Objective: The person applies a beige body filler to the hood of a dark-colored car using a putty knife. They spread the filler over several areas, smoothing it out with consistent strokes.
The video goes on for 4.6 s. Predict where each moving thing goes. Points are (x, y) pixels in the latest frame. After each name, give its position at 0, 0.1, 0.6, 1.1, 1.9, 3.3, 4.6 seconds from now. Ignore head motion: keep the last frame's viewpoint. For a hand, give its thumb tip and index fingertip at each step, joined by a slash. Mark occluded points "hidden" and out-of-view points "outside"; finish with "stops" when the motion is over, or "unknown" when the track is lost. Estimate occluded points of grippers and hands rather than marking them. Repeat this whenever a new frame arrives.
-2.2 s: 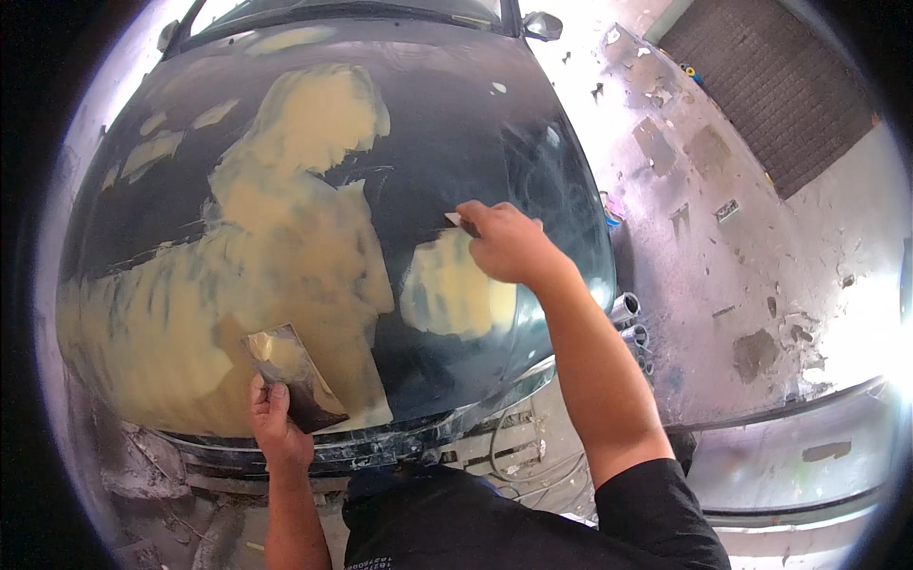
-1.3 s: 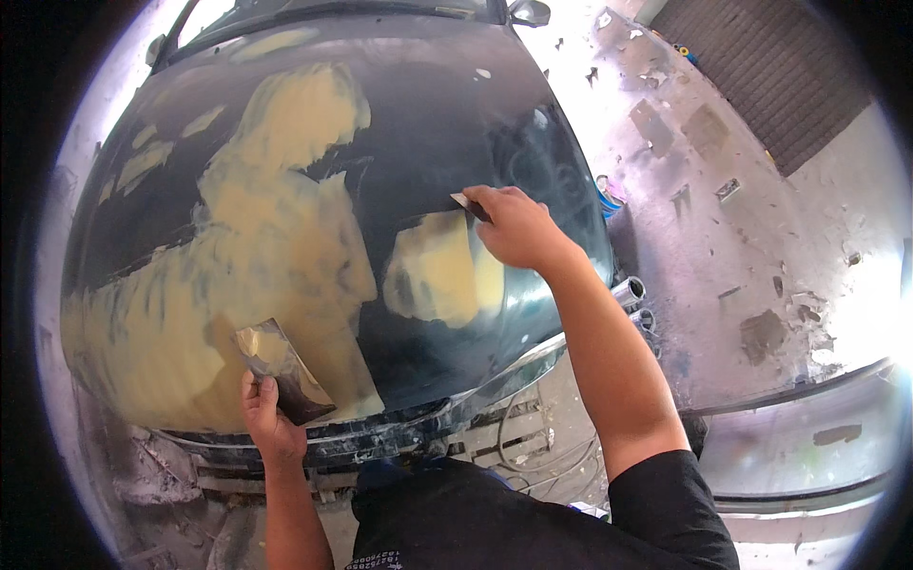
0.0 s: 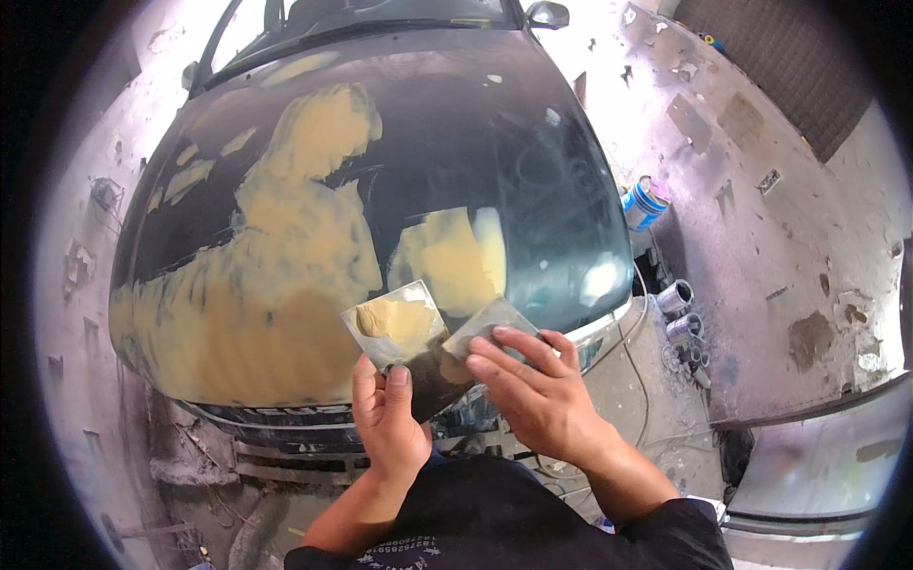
large metal putty blade loaded with beige filler: (408, 346) (404, 339) (354, 333) (360, 340) (362, 345) (352, 336) (358, 341)
small metal putty spreader: (492, 336) (488, 346) (495, 202) (501, 212) (511, 217) (496, 347) (498, 287)
left hand: (396, 373)/(388, 337) (395, 366)/(385, 333) (338, 342)/(337, 321) (345, 351)/(343, 330) (347, 355)/(345, 337) (333, 345)/(334, 325) (339, 349)/(338, 330)
right hand: (498, 393)/(473, 361) (496, 395)/(461, 368) (511, 220)/(489, 200) (515, 234)/(489, 217) (523, 230)/(502, 214) (491, 386)/(479, 349) (498, 324)/(479, 283)

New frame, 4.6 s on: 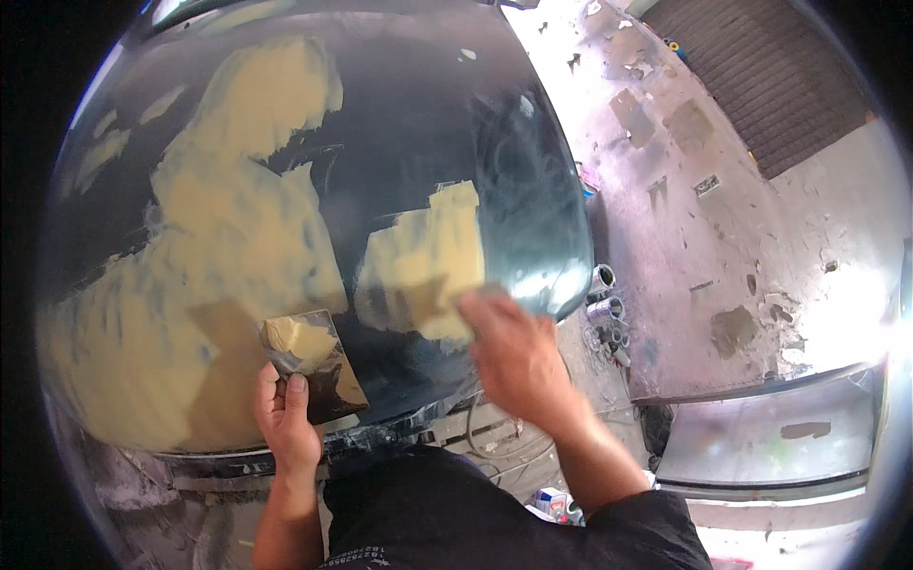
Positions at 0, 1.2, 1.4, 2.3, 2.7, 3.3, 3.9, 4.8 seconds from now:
small metal putty spreader: (485, 306) (476, 185) (454, 219) (467, 188) (492, 299) (481, 227) (484, 195) (499, 213)
right hand: (483, 346)/(465, 301) (489, 203)/(470, 179) (476, 239)/(452, 215) (479, 199)/(460, 186) (498, 332)/(478, 300) (500, 256)/(470, 228) (495, 217)/(473, 192) (511, 231)/(487, 207)

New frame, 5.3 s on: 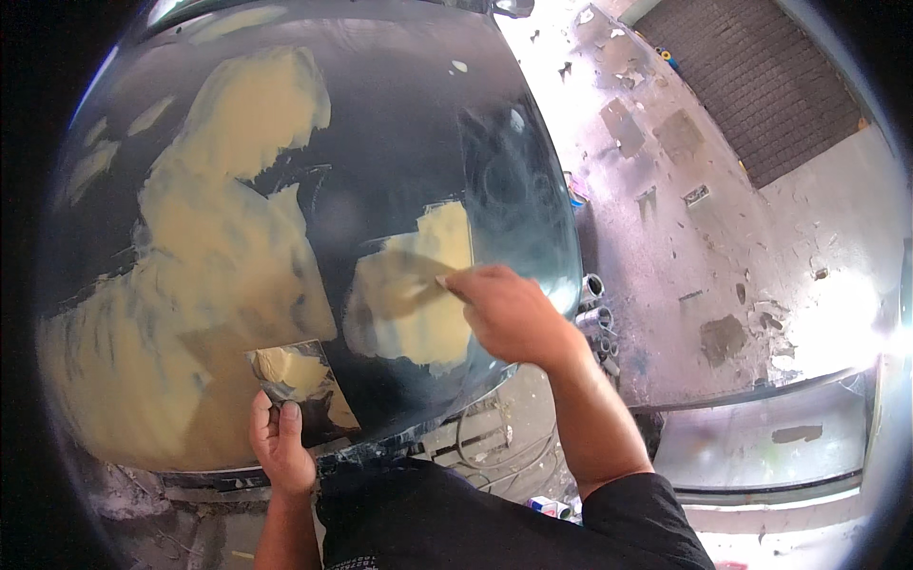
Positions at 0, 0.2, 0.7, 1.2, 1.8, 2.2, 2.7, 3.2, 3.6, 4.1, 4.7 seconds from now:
large metal putty blade loaded with beige filler: (305, 390) (304, 390) (332, 397) (322, 387) (307, 385) (302, 379) (300, 381) (294, 376) (303, 377) (309, 380) (349, 373)
small metal putty spreader: (461, 285) (473, 334) (474, 389) (488, 283) (463, 322) (478, 390) (474, 215) (494, 365) (494, 233) (468, 337) (444, 386)
left hand: (285, 406)/(281, 381) (286, 405)/(279, 378) (314, 406)/(310, 383) (301, 396)/(302, 363) (293, 399)/(287, 369) (281, 390)/(277, 363) (282, 391)/(278, 364) (274, 387)/(269, 360) (285, 389)/(277, 361) (292, 391)/(288, 364) (326, 385)/(323, 352)
right hand: (478, 305)/(454, 279) (478, 367)/(459, 334) (475, 425)/(465, 389) (482, 321)/(473, 278) (468, 357)/(447, 321) (474, 419)/(457, 388) (483, 242)/(462, 215) (498, 403)/(475, 372) (497, 263)/(472, 230) (469, 382)/(440, 344) (458, 433)/(443, 392)

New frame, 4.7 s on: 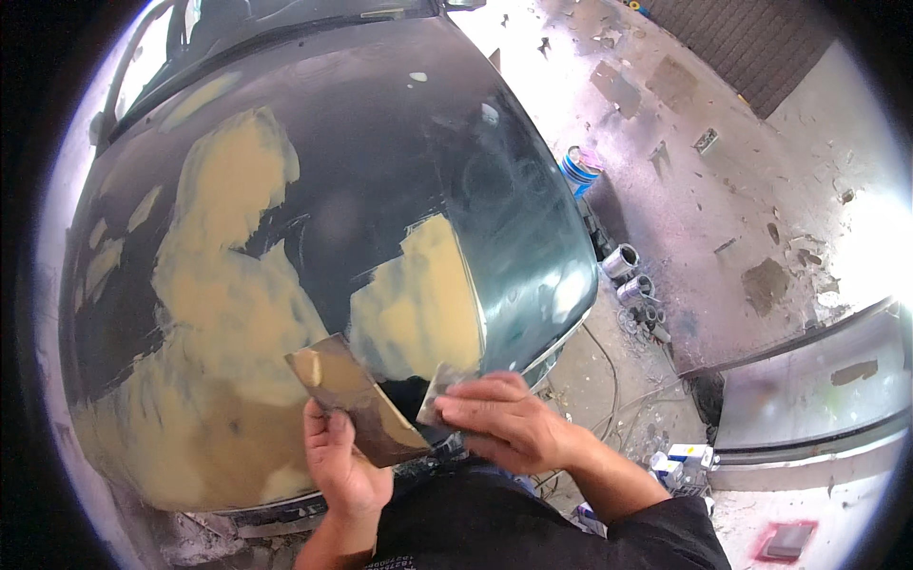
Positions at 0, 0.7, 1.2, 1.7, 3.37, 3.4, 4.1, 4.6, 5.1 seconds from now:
large metal putty blade loaded with beige filler: (357, 402) (407, 431) (419, 452) (423, 445) (398, 413) (397, 413) (392, 418) stops
small metal putty spreader: (449, 399) (515, 242) (489, 271) (491, 283) (527, 252) (520, 253) (496, 232) (499, 223) (493, 244)
left hand: (336, 416)/(331, 386) (397, 446)/(376, 421) (411, 468)/(392, 449) (414, 465)/(392, 443) (399, 432)/(374, 412) (398, 431)/(374, 412) (391, 433)/(370, 420) stops
right hand: (475, 441)/(444, 407) (532, 272)/(505, 250) (514, 303)/(475, 290) (515, 317)/(478, 301) (547, 278)/(517, 269) (541, 277)/(511, 271) (523, 254)/(489, 254) (529, 240)/(495, 241) (521, 264)/(484, 255)

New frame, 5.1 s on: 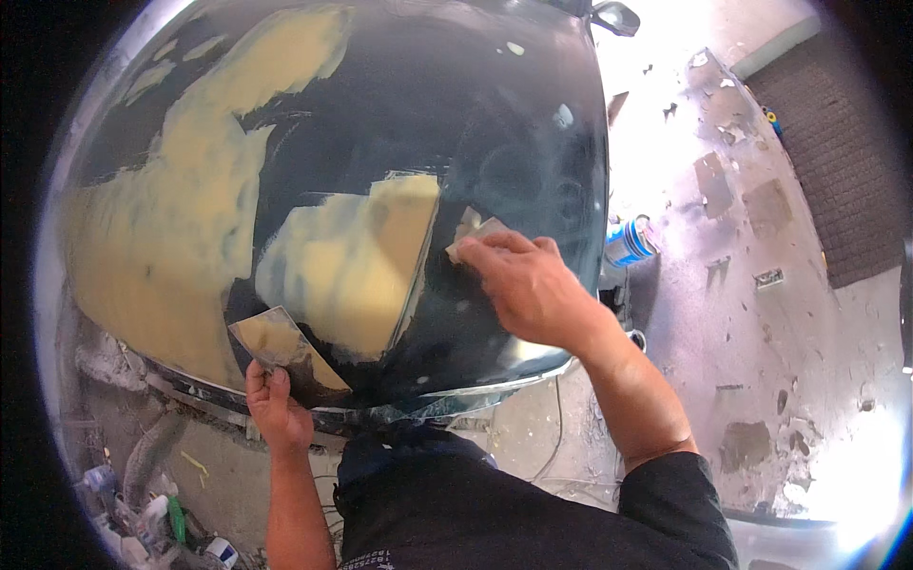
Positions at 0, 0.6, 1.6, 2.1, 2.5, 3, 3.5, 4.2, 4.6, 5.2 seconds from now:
large metal putty blade loaded with beige filler: (290, 355) (299, 350) (298, 348) (297, 349) (298, 350) (299, 349) (296, 349) (296, 350) (356, 399) (381, 435)
small metal putty spreader: (482, 242) (480, 304) (495, 243) (478, 334) (480, 316) (480, 248) (514, 291) (525, 334) (433, 434) (452, 514)
left hand: (279, 371)/(270, 348) (286, 368)/(281, 341) (284, 365)/(279, 343) (284, 364)/(280, 337) (285, 366)/(281, 339) (284, 364)/(280, 340) (284, 365)/(280, 339) (283, 363)/(279, 334) (333, 411)/(333, 382) (359, 437)/(369, 410)
right hand: (500, 280)/(465, 247) (486, 346)/(453, 318) (506, 281)/(476, 249) (486, 377)/(452, 346) (489, 360)/(460, 325) (499, 283)/(469, 250) (520, 334)/(489, 301) (528, 381)/(505, 347) (446, 482)/(430, 463) (470, 512)/(477, 429)

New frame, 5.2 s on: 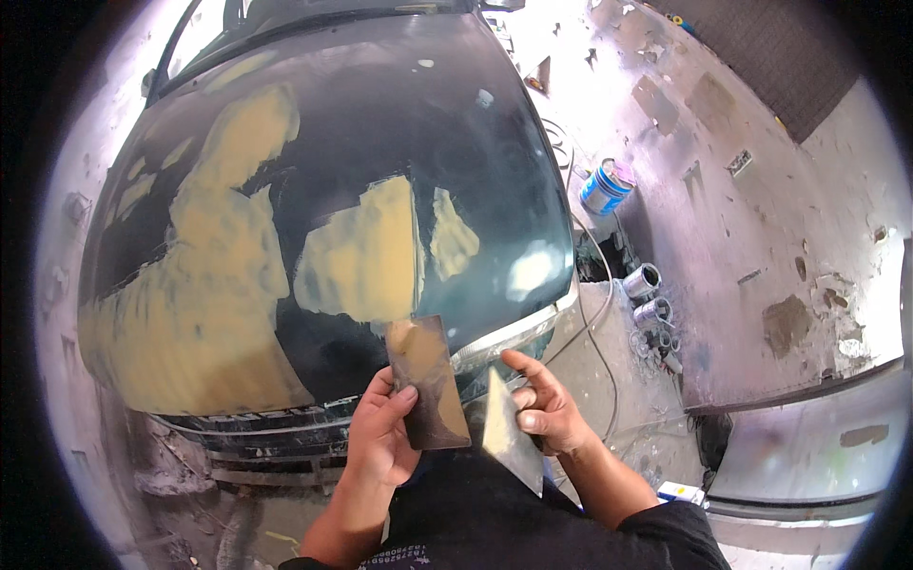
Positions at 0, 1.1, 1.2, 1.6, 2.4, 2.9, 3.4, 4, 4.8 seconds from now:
large metal putty blade loaded with beige filler: (427, 382) (547, 363) (552, 373) (511, 406) (430, 416) (331, 343) (331, 334) (330, 333) (339, 342)
small metal putty spreader: (511, 433) (582, 373) (592, 373) (592, 379) (478, 388) (493, 359) (471, 339) (463, 336) (443, 365)
left hand: (409, 387)/(411, 365) (552, 400)/(558, 366) (554, 403)/(563, 372) (495, 410)/(502, 378) (413, 430)/(419, 396) (317, 349)/(316, 327) (318, 339)/(319, 320) (315, 338)/(318, 321) (324, 347)/(328, 326)
right hand: (523, 422)/(504, 353) (599, 376)/(605, 315) (605, 374)/(612, 312) (621, 406)/(624, 392) (479, 437)/(463, 416) (493, 390)/(484, 361) (459, 366)/(451, 331) (447, 363)/(454, 327) (426, 394)/(437, 353)

